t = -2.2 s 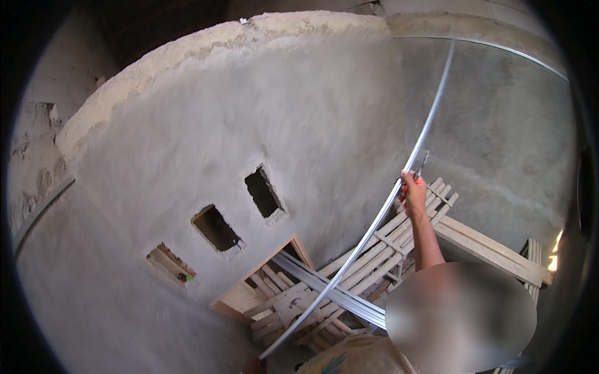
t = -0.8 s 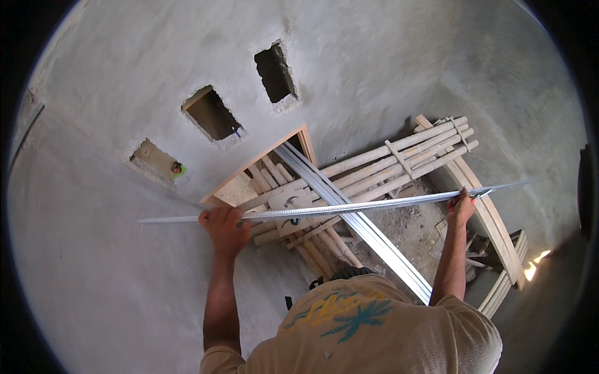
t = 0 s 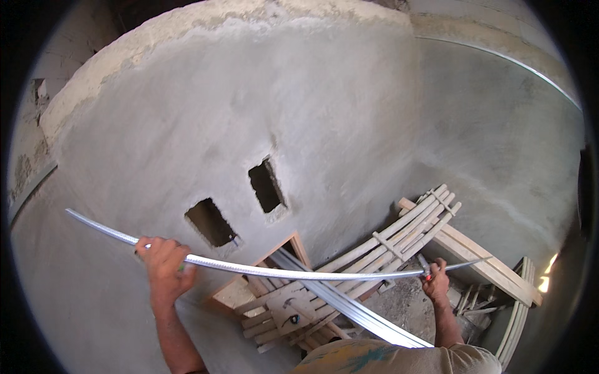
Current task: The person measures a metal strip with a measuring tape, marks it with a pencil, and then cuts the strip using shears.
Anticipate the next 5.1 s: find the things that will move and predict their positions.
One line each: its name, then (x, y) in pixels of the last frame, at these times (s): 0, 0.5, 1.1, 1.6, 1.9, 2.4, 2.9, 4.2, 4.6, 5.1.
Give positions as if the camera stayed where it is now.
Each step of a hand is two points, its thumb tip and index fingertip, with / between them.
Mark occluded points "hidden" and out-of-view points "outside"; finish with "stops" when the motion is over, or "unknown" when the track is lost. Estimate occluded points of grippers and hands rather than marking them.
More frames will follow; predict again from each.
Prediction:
long silver metal strip: (299, 275) (302, 232) (304, 166) (285, 131) (278, 129) (287, 157) (314, 156) (287, 138) (295, 146) (314, 163)
metal shears with orange-red handles: (427, 271) (411, 265) (413, 278) (421, 305) (397, 256) (419, 319) (419, 312) (395, 295) (406, 305) (408, 283)
left hand: (189, 262)/(184, 256) (176, 182)/(145, 154) (215, 81)/(225, 81) (213, 55)/(221, 62) (250, 93)/(262, 101) (210, 59)/(220, 70) (280, 108)/(299, 121) (308, 165)/(329, 180) (299, 151)/(320, 166) (292, 133)/(311, 149)
right hand: (423, 277)/(431, 267) (404, 268)/(414, 266) (411, 285)/(420, 280) (411, 305)/(423, 297) (399, 264)/(406, 259) (410, 323)/(419, 321) (412, 321)/(420, 318) (395, 307)/(400, 299) (402, 312)/(403, 304) (391, 292)/(396, 280)

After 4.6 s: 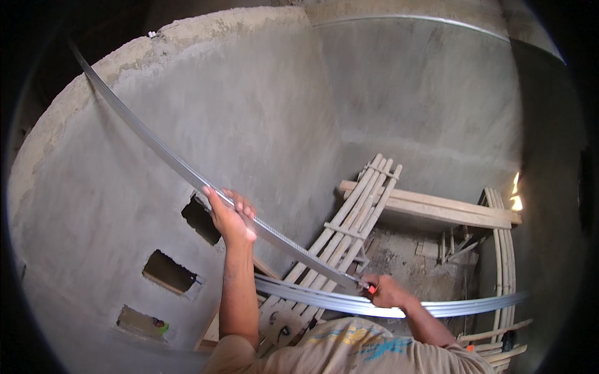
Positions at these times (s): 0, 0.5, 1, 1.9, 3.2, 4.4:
long silver metal strip: (198, 183) (213, 196) (210, 193) (213, 184) (215, 190) (208, 192)
metal shears with orange-red handles: (367, 286) (352, 269) (338, 244) (334, 280) (332, 286) (329, 288)
left hand: (200, 188)/(225, 194) (187, 175)/(210, 183) (256, 221)/(278, 236) (240, 205)/(266, 219) (245, 211)/(270, 227) (240, 220)/(269, 230)
right hand: (366, 294)/(364, 285) (338, 283)/(339, 270) (324, 257)/(324, 252) (327, 284)/(330, 286) (326, 290)/(332, 294) (322, 292)/(328, 295)

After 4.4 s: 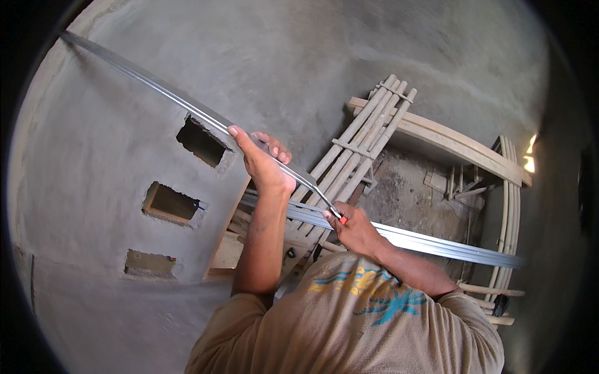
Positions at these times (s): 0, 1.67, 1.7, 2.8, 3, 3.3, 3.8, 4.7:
long silver metal strip: (187, 105) (170, 121) (170, 121) (182, 113) (186, 108) (190, 100) (203, 93) (204, 96)
metal shears with orange-red handles: (334, 210) (332, 215) (332, 215) (334, 201) (336, 198) (349, 196) (355, 196) (351, 201)
left hand: (227, 131)/(263, 140) (207, 163)/(253, 167) (207, 164)/(253, 166) (228, 154)/(276, 151) (240, 151)/(277, 157) (244, 140)/(280, 147) (248, 128)/(291, 138) (246, 132)/(290, 141)
right hand: (326, 215)/(333, 218) (330, 223)/(331, 218) (329, 224)/(330, 219) (343, 208)/(338, 203) (344, 203)/(343, 199) (345, 206)/(350, 209) (347, 207)/(353, 216) (342, 208)/(344, 219)

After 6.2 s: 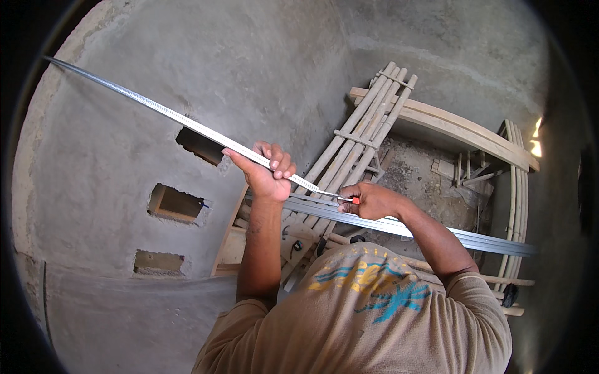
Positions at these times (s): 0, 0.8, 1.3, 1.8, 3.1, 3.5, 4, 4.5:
left hand: (223, 151)/(266, 156) (228, 154)/(266, 162) (240, 156)/(274, 164) (241, 154)/(278, 161) (242, 156)/(279, 162) (242, 156)/(278, 162) (239, 152)/(279, 159) (240, 150)/(280, 158)

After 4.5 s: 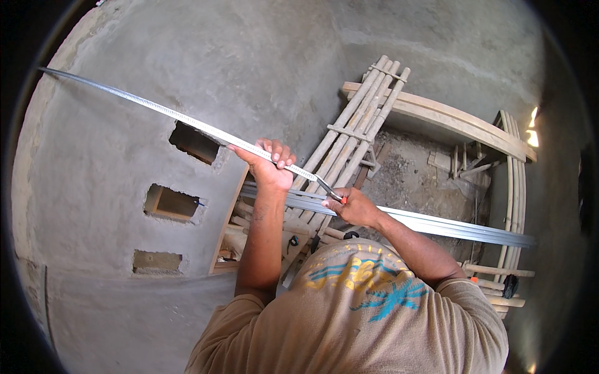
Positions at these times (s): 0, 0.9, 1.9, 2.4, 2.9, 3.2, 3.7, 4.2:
long silver metal strip: (181, 117) (181, 120) (164, 139) (164, 142) (169, 136) (167, 134) (174, 128) (177, 126)
metal shears with orange-red handles: (333, 194) (333, 195) (328, 207) (324, 209) (321, 202) (317, 201) (326, 199) (327, 199)
left hand: (228, 145)/(268, 151) (227, 148)/(265, 154) (213, 173)/(253, 176) (210, 176)/(253, 180) (219, 174)/(257, 173) (221, 170)/(258, 170) (224, 162)/(263, 162) (225, 158)/(265, 158)
right hand: (324, 204)/(330, 207) (324, 207)/(332, 208) (329, 223)/(333, 214) (325, 221)/(326, 214) (329, 209)/(327, 203) (328, 209)/(326, 201) (320, 218)/(333, 216) (319, 213)/(333, 215)

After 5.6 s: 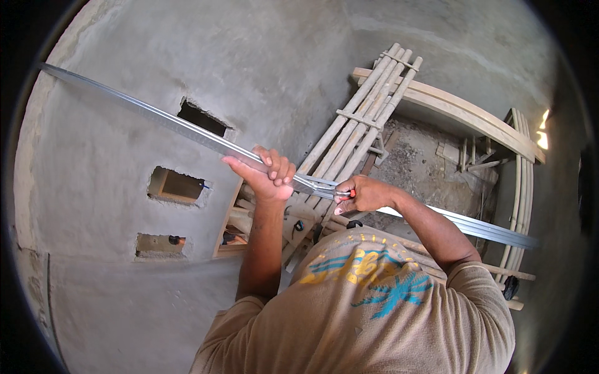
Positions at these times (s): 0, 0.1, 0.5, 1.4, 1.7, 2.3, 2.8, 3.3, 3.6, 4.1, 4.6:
long silver metal strip: (178, 123) (177, 124) (177, 122) (178, 117) (121, 89) (175, 102) (184, 95) (188, 100) (192, 104) (193, 97) (186, 110)
metal shears with orange-red handles: (339, 194) (338, 194) (338, 194) (362, 191) (386, 180) (370, 191) (363, 179) (368, 178) (358, 191) (366, 187) hidden
right hand: (338, 213)/(345, 204) (337, 214)/(344, 205) (336, 215)/(343, 207) (362, 198)/(366, 194) (395, 193)/(398, 192) (365, 198)/(368, 186) (369, 186)/(369, 171) (355, 192)/(365, 191) (347, 199)/(360, 202) (343, 186)/(344, 187) (333, 178)/(338, 162)

